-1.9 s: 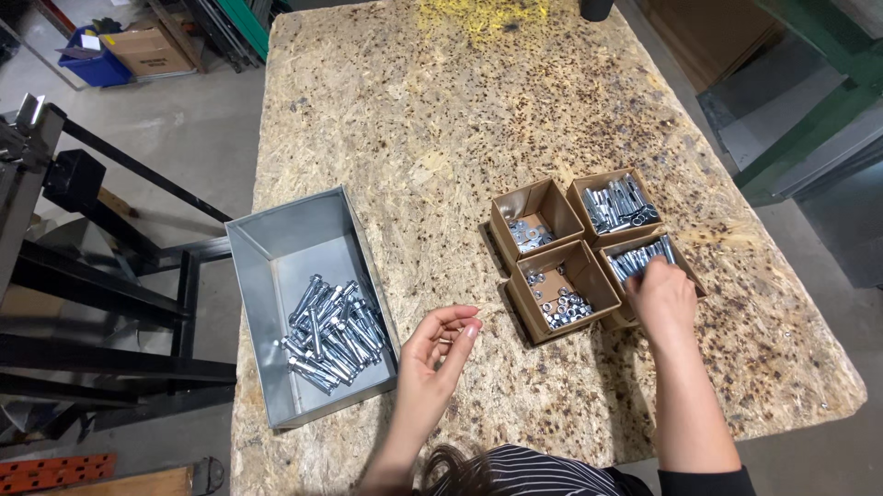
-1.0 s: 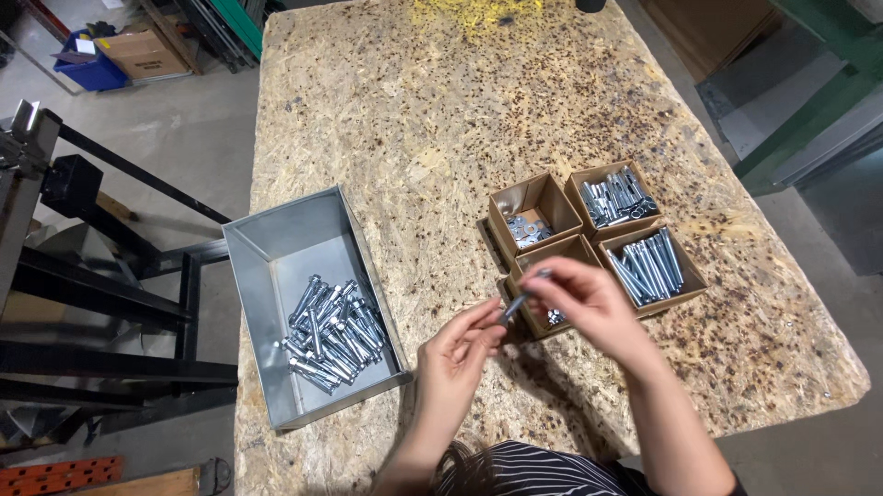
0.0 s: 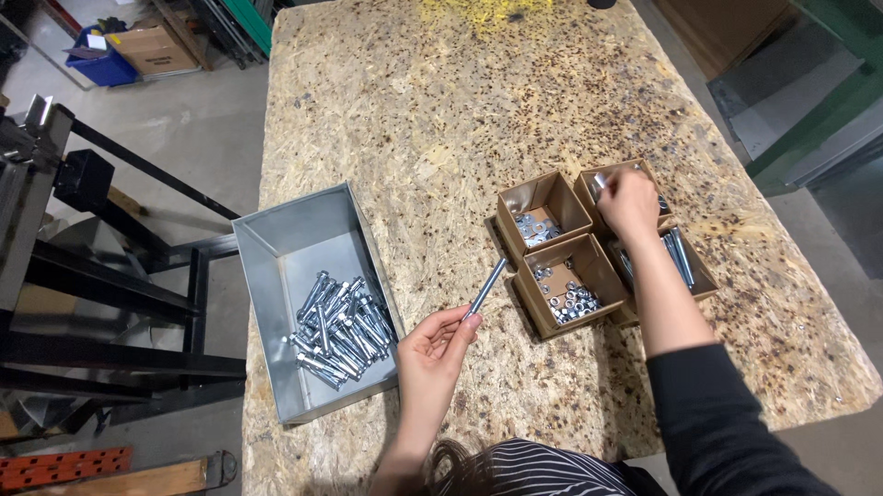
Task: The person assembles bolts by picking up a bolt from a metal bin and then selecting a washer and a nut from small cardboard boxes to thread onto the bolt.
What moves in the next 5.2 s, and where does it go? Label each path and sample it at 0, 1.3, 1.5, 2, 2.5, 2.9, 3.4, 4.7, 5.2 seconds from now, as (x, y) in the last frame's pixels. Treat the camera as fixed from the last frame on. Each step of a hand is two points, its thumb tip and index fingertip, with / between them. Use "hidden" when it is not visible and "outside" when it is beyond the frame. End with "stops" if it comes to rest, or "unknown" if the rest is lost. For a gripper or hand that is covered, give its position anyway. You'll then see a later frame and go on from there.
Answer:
steel threaded bolt: (486, 289) (477, 294) (475, 294) (477, 295) (494, 304) (490, 311) (499, 305) (486, 298) (488, 298)
steel anchor sleeve: (602, 183) (480, 288) (477, 289) (479, 290) (497, 300) (493, 308) (501, 302) (487, 297) (489, 296)
right hand: (599, 192)/(607, 190) (533, 213)/(531, 209) (536, 229)/(536, 224) (540, 226)/(535, 222) (516, 282)/(509, 263) (510, 291)/(502, 274) (528, 290)/(522, 275) (566, 301)/(556, 292) (579, 296)/(561, 274)

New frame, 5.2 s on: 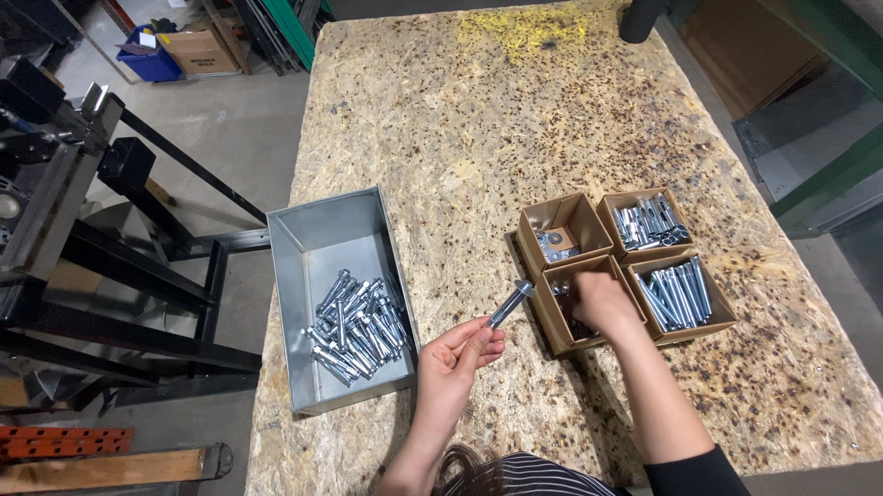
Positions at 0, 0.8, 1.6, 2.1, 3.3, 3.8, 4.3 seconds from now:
steel threaded bolt: (508, 306) (513, 308) (516, 311) (512, 306) (511, 314) (509, 310) (494, 291)
steel anchor sleeve: (509, 304) (514, 307) (517, 309) (512, 306) (514, 312) (510, 309) (496, 289)
steel hex nut: hidden hidden (549, 271) (532, 286) (539, 296) (535, 292) (522, 274)
left hand: (487, 338)/(490, 316) (493, 338)/(497, 318) (496, 342)/(498, 319) (492, 339)/(493, 317) (490, 340)/(488, 315) (486, 338)/(485, 314) (472, 318)/(470, 297)
right hand: (595, 316)/(578, 293) (587, 320)/(575, 317) (552, 284)/(549, 267) (545, 293)/(524, 273) (533, 292)/(537, 297) (540, 287)/(535, 303) (531, 271)/(528, 287)

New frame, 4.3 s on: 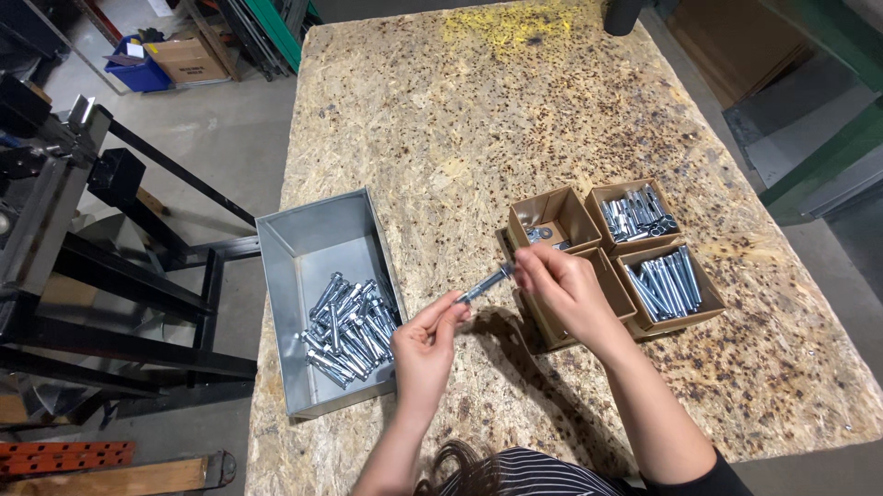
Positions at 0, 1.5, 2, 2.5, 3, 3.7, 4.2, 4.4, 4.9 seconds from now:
steel threaded bolt: (481, 287) (474, 284) (485, 286) (468, 261) (479, 283) (310, 310) hidden hidden hidden
steel anchor sleeve: (484, 285) (476, 283) (488, 278) (471, 259) (481, 280) (309, 309) hidden hidden hidden
flat steel washer: (505, 271) (500, 274) (493, 265) (487, 255) (398, 277) (307, 299) hidden hidden hidden
steel hex nut: (509, 269) (504, 273) hidden hidden hidden (307, 297) hidden hidden hidden
left hand: (460, 314)/(459, 294) (446, 304)/(452, 284) (485, 305)/(494, 297) (453, 272)/(454, 260) (474, 299)/(473, 288) (322, 314)/(316, 327) (356, 300)/(336, 297) (393, 281)/(382, 273) (412, 286)/(412, 279)
right hand: (516, 265)/(514, 281) (496, 257)/(515, 294) (486, 262)/(507, 277) (484, 246)/(508, 269) (487, 263)/(497, 276) (526, 304)/(528, 303) (607, 236)/(608, 230) (654, 249)/(664, 241) (647, 280)/(667, 249)

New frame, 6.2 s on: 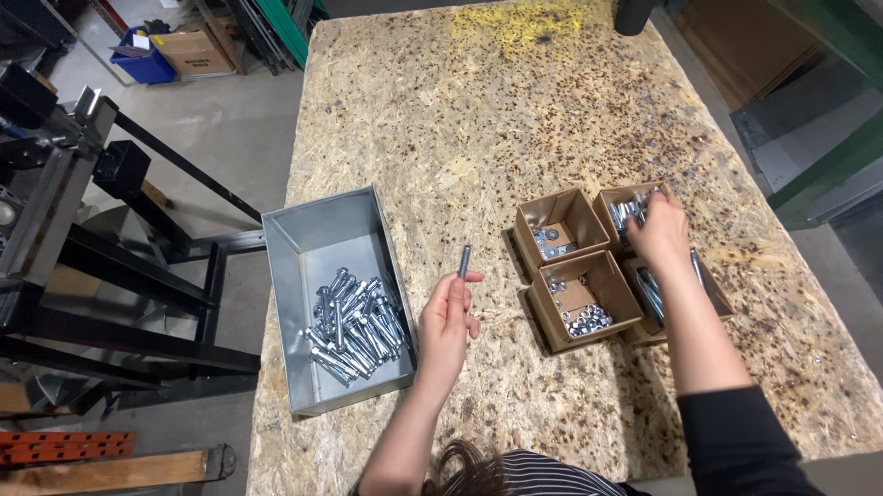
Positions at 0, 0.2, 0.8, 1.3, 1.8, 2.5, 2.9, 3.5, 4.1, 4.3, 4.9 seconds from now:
steel threaded bolt: (464, 266) (477, 275) (511, 269) (502, 287) (484, 277) (490, 281) (492, 280) (512, 280) (502, 283) stops
steel anchor sleeve: hidden hidden (556, 239) (512, 276) (487, 272) (492, 277) (495, 276) (515, 276) (503, 281) stops
flat steel washer: hidden hidden hidden hidden hidden hidden hidden (524, 251) (513, 263) (512, 265) (515, 274)
left hand: (454, 284)/(477, 279) (460, 290)/(484, 279) (492, 291)/(495, 270) (502, 302)/(494, 272) (477, 295)/(486, 276) (476, 298)/(485, 281) (480, 300)/(488, 282) (500, 302)/(509, 284) (491, 300)/(501, 285) stops
right hand: (625, 222)/(640, 212) (632, 222)/(649, 209) (545, 249)/(547, 234) (496, 298)/(495, 282) (554, 236)/(558, 227) (550, 249)/(547, 241) (546, 243)/(548, 234) (534, 260)/(528, 245) (523, 282)/(515, 267) (562, 269)/(552, 260) (565, 320)/(566, 301)

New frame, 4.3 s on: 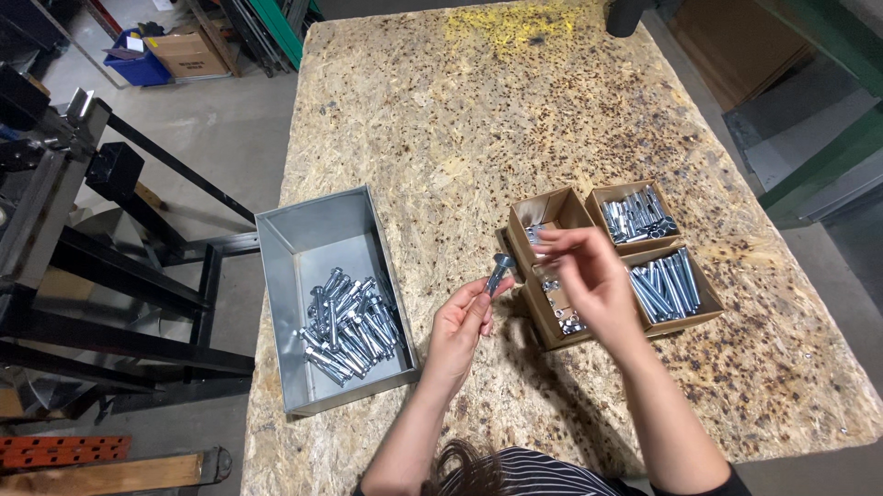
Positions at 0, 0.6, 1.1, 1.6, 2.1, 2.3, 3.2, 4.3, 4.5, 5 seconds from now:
flat steel washer: (504, 260) (508, 270) (509, 271) (519, 277) (506, 268) (505, 270) hidden (513, 276) stops
steel hex nut: hidden hidden hidden (548, 245) (510, 264) (508, 265) hidden (516, 273) stops
right hand: (553, 264)/(542, 255) (558, 317)/(559, 298) (557, 312)/(555, 307) (545, 261)/(545, 235) (510, 270)/(500, 251) (507, 274)/(502, 256) (503, 263)/(527, 269) (518, 278)/(519, 278) (519, 273)/(516, 266) (521, 282)/(505, 261)

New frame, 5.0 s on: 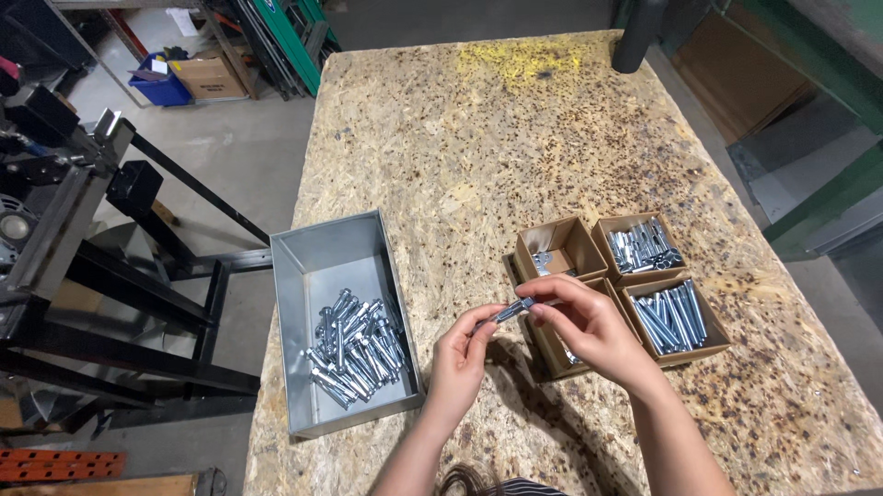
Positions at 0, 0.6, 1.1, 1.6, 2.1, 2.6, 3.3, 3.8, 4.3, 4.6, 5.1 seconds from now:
steel threaded bolt: (508, 313) (503, 311) (462, 307) hidden hidden hidden hidden hidden hidden hidden hidden
steel anchor sleeve: (509, 311) (504, 311) (465, 305) hidden hidden hidden hidden hidden hidden hidden hidden
flat steel washer: (524, 304) (520, 302) (482, 298) hidden hidden hidden hidden hidden hidden hidden hidden
steel hex nut: (528, 302) (525, 300) (486, 295) hidden hidden hidden hidden hidden hidden hidden hidden
steel threaded bolt: hidden hidden hidden hidden hidden hidden (649, 294) (534, 317) (503, 301) stops
left hand: (494, 326)/(503, 307) (486, 327)/(496, 307) (458, 328)/(457, 304) (361, 335)/(363, 335) (368, 341)/(365, 349) (400, 318)/(390, 314) (479, 321)/(476, 301) (506, 333)/(512, 317) (490, 331)/(491, 309) (489, 332)/(491, 312) (495, 332)/(498, 317)
right hand: (533, 313)/(516, 292) (534, 308)/(517, 290) (539, 302)/(532, 272) (638, 319)/(635, 302) (631, 309)/(636, 303) (641, 321)/(638, 318) (649, 309)/(643, 298) (539, 323)/(528, 306) (633, 277)/(617, 249) (604, 257)/(613, 255) (616, 253)/(613, 248)

